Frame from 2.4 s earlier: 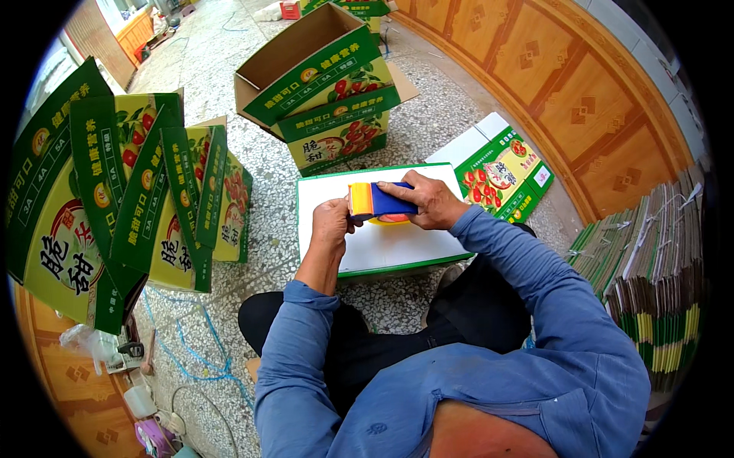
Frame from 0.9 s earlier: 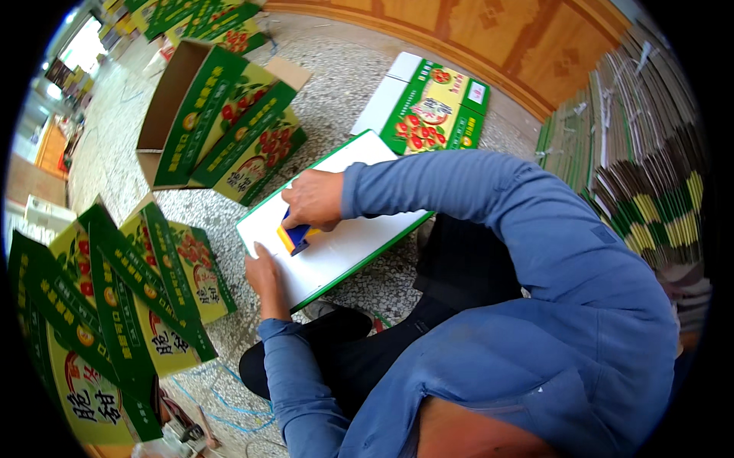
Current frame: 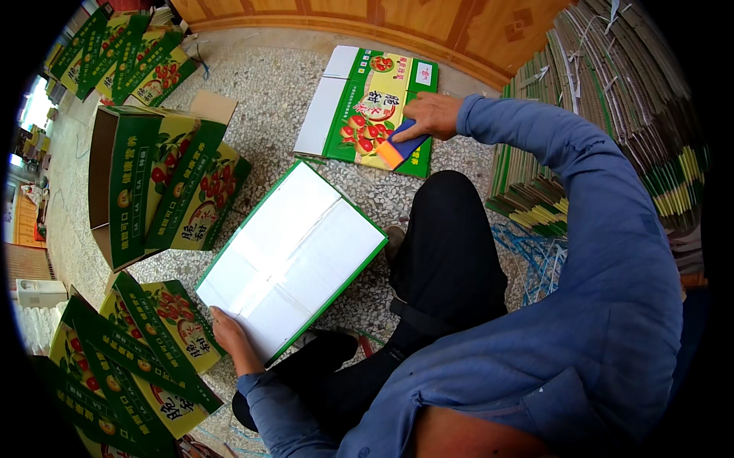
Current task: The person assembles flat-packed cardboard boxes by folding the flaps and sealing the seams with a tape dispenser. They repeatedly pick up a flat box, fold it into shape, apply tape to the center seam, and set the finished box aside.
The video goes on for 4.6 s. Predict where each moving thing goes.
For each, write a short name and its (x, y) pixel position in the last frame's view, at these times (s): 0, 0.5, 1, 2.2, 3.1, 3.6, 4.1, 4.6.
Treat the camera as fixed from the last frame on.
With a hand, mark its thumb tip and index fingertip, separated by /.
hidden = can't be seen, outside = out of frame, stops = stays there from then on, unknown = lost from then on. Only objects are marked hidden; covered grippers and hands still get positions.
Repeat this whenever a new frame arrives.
blue and yellow tape dispenser: (400, 145) (357, 202) (399, 176) hidden hidden hidden hidden hidden
green and yellow printed cardboard box: (289, 259) (291, 257) (290, 264) (310, 275) (260, 271) (282, 235) (293, 210) (286, 220)
brown cardboard sheet: outside outside outside outside outside outside (309, 445) outside
left hand: (212, 306)/(222, 317) (210, 307)/(221, 315) (210, 312)/(222, 318) (233, 333)/(250, 324) (216, 336)/(231, 320) (299, 433)/(307, 429) (361, 398)/(352, 415) (366, 424)/(367, 424)
right hand: (423, 132)/(397, 141) (361, 190)/(358, 188) (397, 175)/(398, 165) (331, 185)/(335, 195) (317, 191)/(315, 196) (329, 170)/(326, 164) (339, 145)/(334, 142) (335, 157)/(328, 152)

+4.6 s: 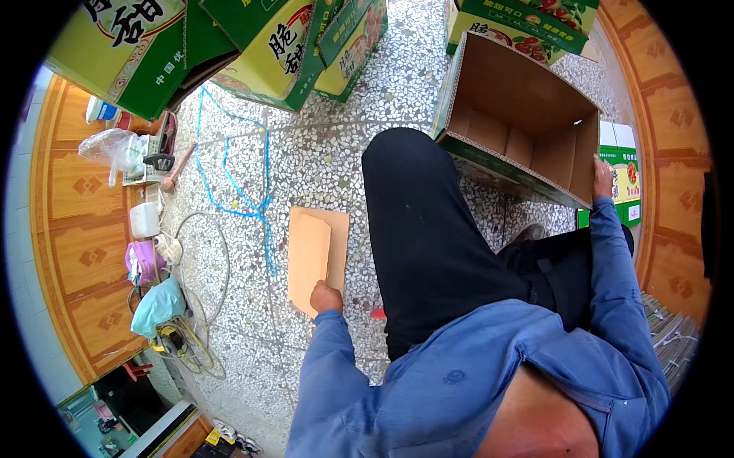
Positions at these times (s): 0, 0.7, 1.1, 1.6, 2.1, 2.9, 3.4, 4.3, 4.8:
green and yellow printed cardboard box: (520, 126) (518, 124) (516, 124) (526, 130) (589, 135) (589, 135) (589, 135) (526, 127) (526, 127)
brown cardboard sheet: (309, 261) (305, 258) (304, 261) (297, 263) (328, 225) (337, 206) (542, 70) (519, 128) (517, 141)
brown cardboard sheet: hidden hidden hidden (314, 276) (451, 291) (606, 303) (346, 241) (494, 328) (494, 328)
left hand: (327, 289)/(327, 289) (322, 269)/(317, 273) (319, 268)/(314, 273) (279, 274)/(278, 268) (265, 312)/(246, 328) (245, 247)/(234, 242) (235, 232)/(245, 227) (289, 151)/(290, 150) (432, 110)/(411, 109)
right hand: (595, 163)/(592, 154) (593, 163)/(591, 151) (592, 160)/(590, 151) (590, 139)/(603, 124) (446, 170)/(457, 74) (465, 153)/(484, 132) (627, 110)/(621, 96) (580, 160)/(586, 161) (581, 188)/(582, 188)

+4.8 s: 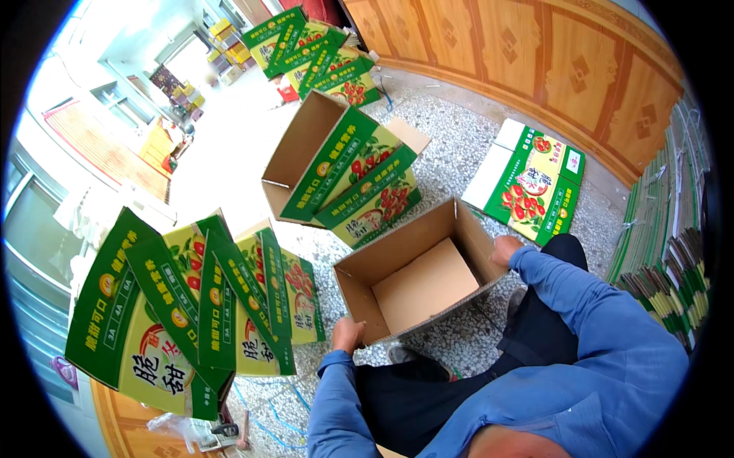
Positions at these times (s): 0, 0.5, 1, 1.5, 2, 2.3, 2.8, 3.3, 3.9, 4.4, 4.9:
green and yellow printed cardboard box: (421, 273) (354, 219) (229, 87) (277, 146) (286, 151) stops
green and yellow printed cardboard box: (529, 181) (529, 181) (529, 181) (529, 181) (529, 181) (529, 181) (532, 182) (535, 184) (539, 157) (558, 200) (553, 186)
left hand: (362, 321)/(353, 328) (199, 271)/(202, 277) (100, 155)/(103, 158) (184, 165)/(185, 168) (200, 166)/(203, 175) (228, 256)/(236, 265) (326, 344)/(327, 350) (334, 330)/(333, 338) (335, 317)/(337, 322) (463, 234)/(472, 234) (452, 186)/(451, 176)
right hand: (497, 251)/(500, 248) (452, 124)/(454, 114) (336, 32)/(340, 29) (360, 74)/(358, 73) (349, 90)/(354, 89) (498, 170)/(505, 173) (541, 250)/(548, 254) (546, 254)/(549, 255) (537, 210)/(536, 213) (589, 246)/(585, 249) (566, 290)/(559, 300)

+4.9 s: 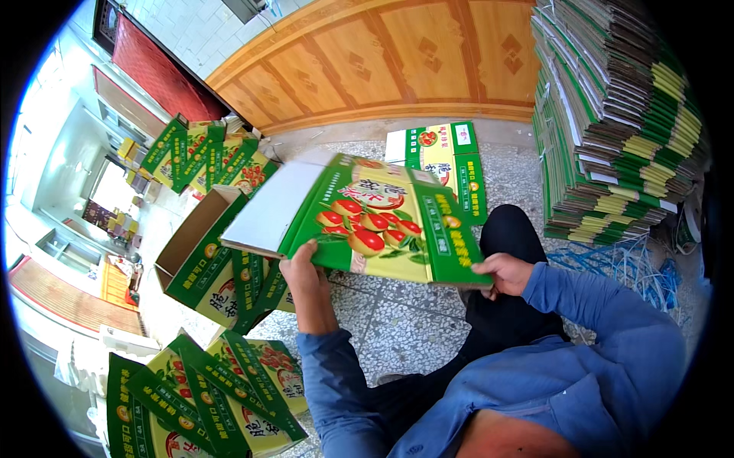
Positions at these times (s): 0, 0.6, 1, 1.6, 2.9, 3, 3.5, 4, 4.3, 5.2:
green and yellow printed cardboard box: (361, 218) (363, 254) (351, 269) (366, 262) (358, 289) (359, 288) (359, 282) (358, 299) (362, 298) (372, 294)
left hand: (316, 244)/(313, 236) (394, 319)/(390, 301) (332, 246)/(340, 251) (318, 283)/(311, 282) (392, 300)/(386, 305) (389, 294)/(379, 294) (316, 224)/(304, 227) (333, 270)/(335, 266) (279, 311)/(283, 307) (361, 290)/(341, 287)
right hand: (476, 268)/(476, 279) (358, 265)/(363, 254) (346, 274)/(355, 260) (402, 236)/(404, 235) (368, 232)/(370, 231) (369, 231)/(371, 230) (371, 231)/(371, 229) (351, 271)/(351, 252) (356, 265)/(353, 249) (374, 238)/(373, 225)

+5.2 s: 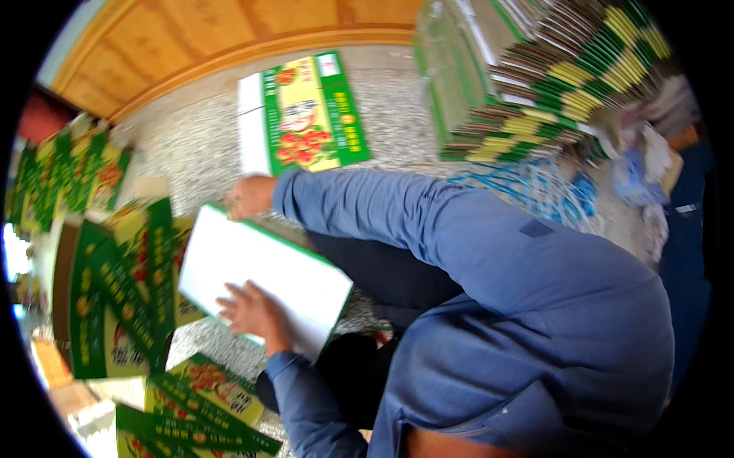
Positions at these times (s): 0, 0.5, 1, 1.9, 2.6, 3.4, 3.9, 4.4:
blue and yellow tape dispenser: hidden (403, 206) (317, 159) (224, 290) (220, 290) (227, 290) (225, 293) (231, 295)
green and yellow printed cardboard box: (264, 278) (267, 275) (266, 272) (259, 291) (259, 291) (297, 256) (276, 275) (278, 283)
left hand: (249, 280)/(226, 282) (245, 292)/(224, 292) (252, 286)/(229, 287) (205, 314)/(221, 301) (211, 314)/(213, 314) (280, 296)/(274, 288) (210, 238)/(194, 241) (219, 250)/(193, 243)
right hand: (243, 212)/(239, 194) (408, 203)/(414, 192) (330, 160)/(330, 143) (240, 282)/(207, 279) (240, 274)/(207, 279) (240, 265)/(217, 287) (242, 285)/(219, 290) (242, 272)/(222, 294)

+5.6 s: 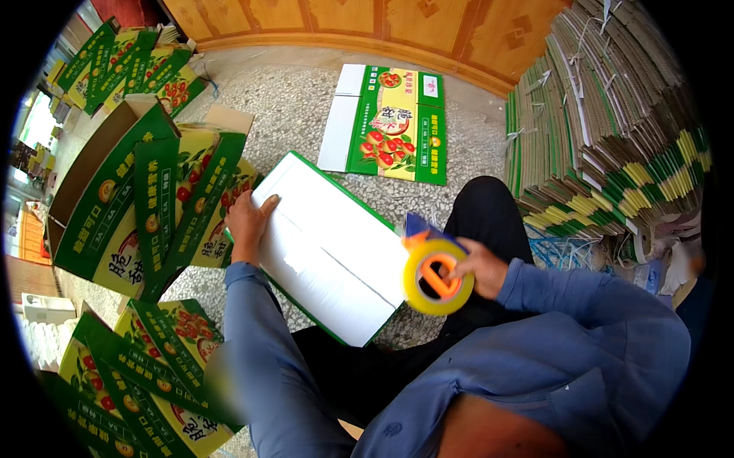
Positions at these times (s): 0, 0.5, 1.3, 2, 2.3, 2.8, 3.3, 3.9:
blue and yellow tape dispenser: (435, 268) (356, 171) (298, 228) (293, 231) (278, 256) (275, 257) (318, 212) (447, 130)
green and yellow printed cardboard box: (323, 246) (302, 241) (312, 252) (312, 252) (312, 252) (308, 251) (314, 255) (322, 233)
left hand: (275, 199)/(249, 193) (238, 258)/(217, 279) (232, 254)/(259, 266) (217, 294)/(229, 301) (222, 323)/(232, 330) (265, 309)/(273, 309) (224, 271)/(230, 284) (224, 274)/(230, 289)
right hand: (452, 275)/(437, 249) (369, 168)/(370, 163) (323, 237)/(295, 212) (318, 227)/(285, 221) (306, 232)/(269, 247) (300, 241)/(265, 252) (335, 212)/(305, 211) (468, 123)/(447, 127)

